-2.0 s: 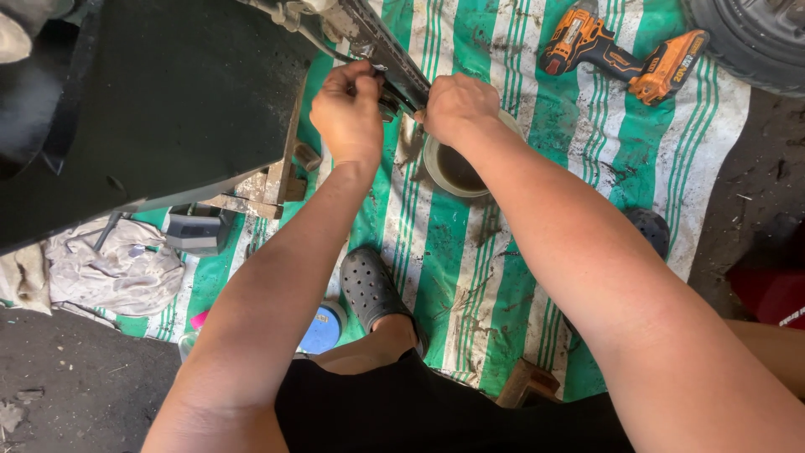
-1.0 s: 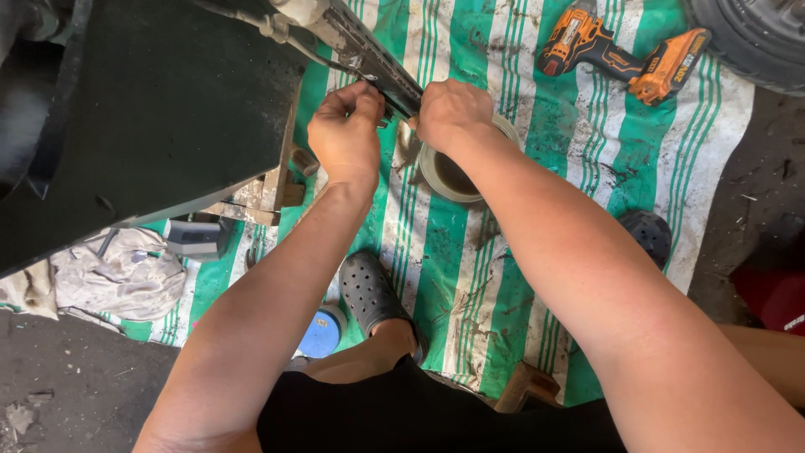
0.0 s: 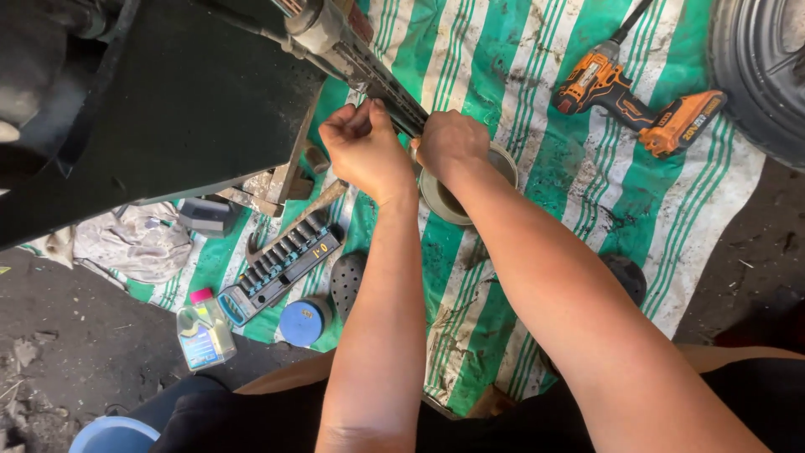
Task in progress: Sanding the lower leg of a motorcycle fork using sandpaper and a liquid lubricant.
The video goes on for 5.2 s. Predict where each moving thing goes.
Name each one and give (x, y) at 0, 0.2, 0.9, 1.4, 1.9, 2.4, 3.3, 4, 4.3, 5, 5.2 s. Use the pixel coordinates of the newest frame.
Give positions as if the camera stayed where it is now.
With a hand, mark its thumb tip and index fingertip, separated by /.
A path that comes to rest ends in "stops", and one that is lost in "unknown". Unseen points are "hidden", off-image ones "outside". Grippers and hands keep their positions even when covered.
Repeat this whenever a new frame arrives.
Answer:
small silver bolt: hidden hidden hidden hidden hidden (341, 130) (340, 95) (351, 150) (387, 166) hidden hidden
left hand: (376, 105)/(356, 112) (373, 112)/(354, 118) (369, 119)/(347, 119) (379, 107)/(345, 119) (373, 110)/(344, 118) (367, 114)/(341, 110) (351, 102)/(337, 92) (343, 135)/(325, 117) (382, 176)/(361, 144) (354, 265)/(370, 254) (380, 258)/(376, 252)
right hand: (427, 148)/(433, 149) (429, 146)/(432, 147) (431, 143)/(432, 147) (432, 145)/(433, 147) (428, 146)/(432, 148) (433, 140)/(433, 145) (411, 145)/(433, 141) (422, 140)/(437, 144) (418, 142)/(441, 141) (455, 196)/(453, 198) (458, 187)/(470, 190)

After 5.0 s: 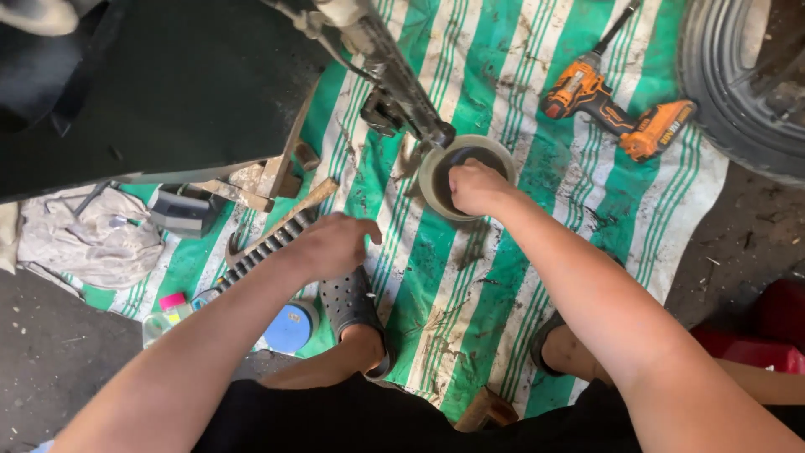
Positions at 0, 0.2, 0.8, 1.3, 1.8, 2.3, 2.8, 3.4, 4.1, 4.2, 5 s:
motorcycle fork leg with brake caliper: (395, 76) (395, 76) (398, 67) (403, 72) (396, 64) (384, 48) (373, 36) (386, 51) (396, 57) (395, 63) (399, 67)
left hand: (360, 259)/(375, 248) (389, 251)/(380, 247) (368, 60)/(347, 21) (399, 32)/(361, 15) (387, 29)/outside outside outside outside outside outside (322, 185)/(312, 186)
right hand: (457, 192)/(453, 195) (454, 187)/(465, 191) (449, 193)/(443, 186) (473, 195)/(466, 203) (457, 210)/(445, 212) (371, 111)/(397, 45) (348, 140)/(384, 64) (360, 103)/(391, 11) (353, 189)/(376, 105) (379, 183)/(410, 101) (466, 244)/(477, 234)

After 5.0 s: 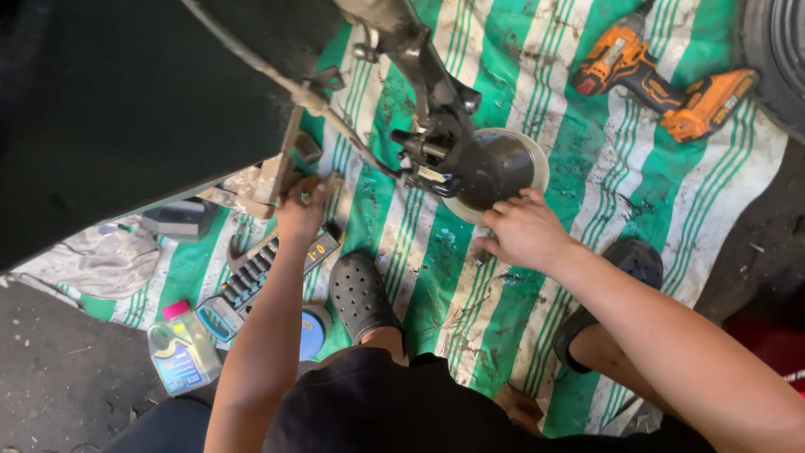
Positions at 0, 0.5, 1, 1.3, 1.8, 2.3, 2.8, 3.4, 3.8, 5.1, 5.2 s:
motorcycle fork leg with brake caliper: (415, 57) (415, 57) (415, 57) (415, 57) (415, 57) (415, 57) (397, 34) stops
round plastic tub of dark liquid: (496, 175) (489, 179) (487, 189) (492, 199) (496, 190) (489, 194) stops
small piece of yellow sandpaper: hidden hidden (427, 225) (441, 214) (468, 192) (499, 167) (394, 33) (402, 36) (405, 21) (395, 6) (409, 16)
left hand: (319, 180)/(308, 179) (323, 182)/(307, 186) (405, 254)/(413, 233) (470, 231)/(471, 229) (500, 196)/(498, 202) (480, 162)/(476, 150) outside (357, 23)/outside (355, 53)/outside outside outside
right hand: (482, 241)/(494, 229) (483, 235)/(488, 234) (490, 244)/(495, 246) (503, 249)/(508, 252) (493, 250)/(494, 250) (503, 164)/(508, 155) (391, 33)/outside (394, 48)/(399, 9) (399, 30)/(402, 24) outside/(372, 10) (415, 8)/(393, 29)

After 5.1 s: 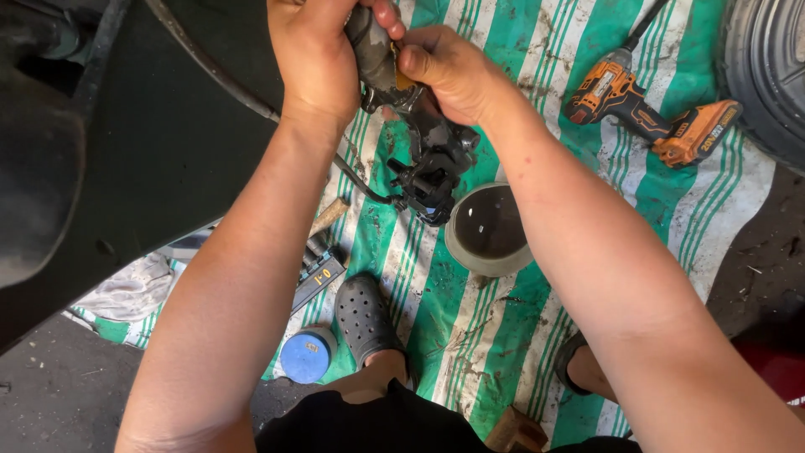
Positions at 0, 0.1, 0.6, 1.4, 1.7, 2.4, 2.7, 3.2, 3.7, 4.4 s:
motorcycle fork leg with brake caliper: (409, 101) (406, 99) (402, 95) (402, 91) (404, 94) (401, 100) (399, 88) (398, 78) (397, 85) (407, 99)
small piece of yellow sandpaper: (401, 70) (414, 78) (383, 114) (382, 113) (412, 72) (398, 82) (412, 94) (399, 86) (397, 107) (489, 114)
left hand: outside/(384, 23) outside/(388, 30) outside/(385, 28) outside/(388, 28) outside/(387, 25) outside/(389, 25) outside/(386, 22) outside/(377, 18) (357, 51)/(379, 8) (374, 8)/(338, 17)
right hand: (408, 59)/(380, 71) (419, 73)/(399, 86) (383, 106)/(402, 91) (381, 97)/(410, 85) (411, 64)/(431, 87) (389, 77)/(400, 80) (394, 99)/(411, 91) (387, 90)/(394, 36) (391, 104)/(400, 46) (477, 123)/(475, 120)

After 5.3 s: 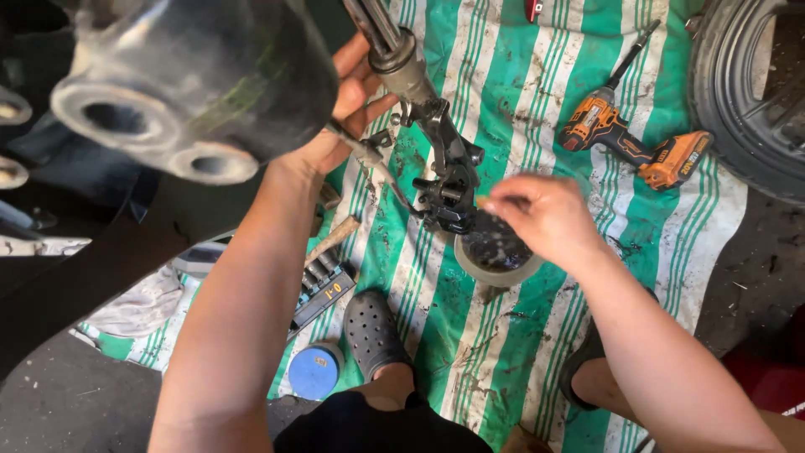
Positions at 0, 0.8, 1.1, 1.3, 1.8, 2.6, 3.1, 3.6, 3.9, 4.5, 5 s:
motorcycle fork leg with brake caliper: (433, 118) (437, 127) (441, 125) (439, 120) (426, 113) (420, 105) (426, 106) (433, 113) (433, 111) (443, 115) (440, 117)
small piece of yellow sandpaper: (485, 204) (445, 126) (428, 95) (428, 98) (421, 100) (425, 97) (427, 96) (442, 118) (474, 111) hidden hidden
left hand: (358, 93)/(383, 25) (383, 88)/(397, 75) (361, 115)/(377, 106) (366, 98)/(383, 94) (365, 93)/(378, 97) (324, 95)/(394, 92) (302, 118)/(354, 126) (307, 116)/(350, 124) (303, 121)/(347, 130) (469, 65)/(395, 42) (448, 45)/(411, 44)
right hand: (485, 204)/(486, 201) (401, 92)/(422, 66) (403, 78)/(434, 46) (406, 91)/(428, 20) (401, 99)/(417, 34) (380, 68)/(420, 26) (383, 95)/(442, 73) (420, 111)/(452, 92) (480, 78)/(474, 91) (501, 228)/(495, 232) (483, 218)/(478, 212)

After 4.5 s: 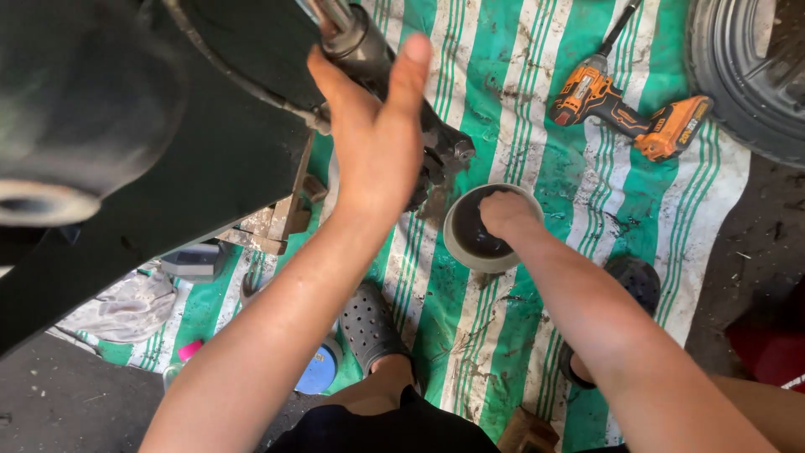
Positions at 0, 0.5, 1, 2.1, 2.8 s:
small piece of yellow sandpaper: hidden hidden (474, 150) (383, 63) hidden
left hand: (412, 46)/(340, 23) (399, 22)/(359, 25) (395, 35)/(345, 26) (388, 112)/(386, 56) (389, 154)/(365, 107)
right hand: (491, 212)/(486, 216) (467, 206)/(461, 200) (448, 153)/(462, 144) (372, 14)/(366, 42) (476, 231)/(481, 239)

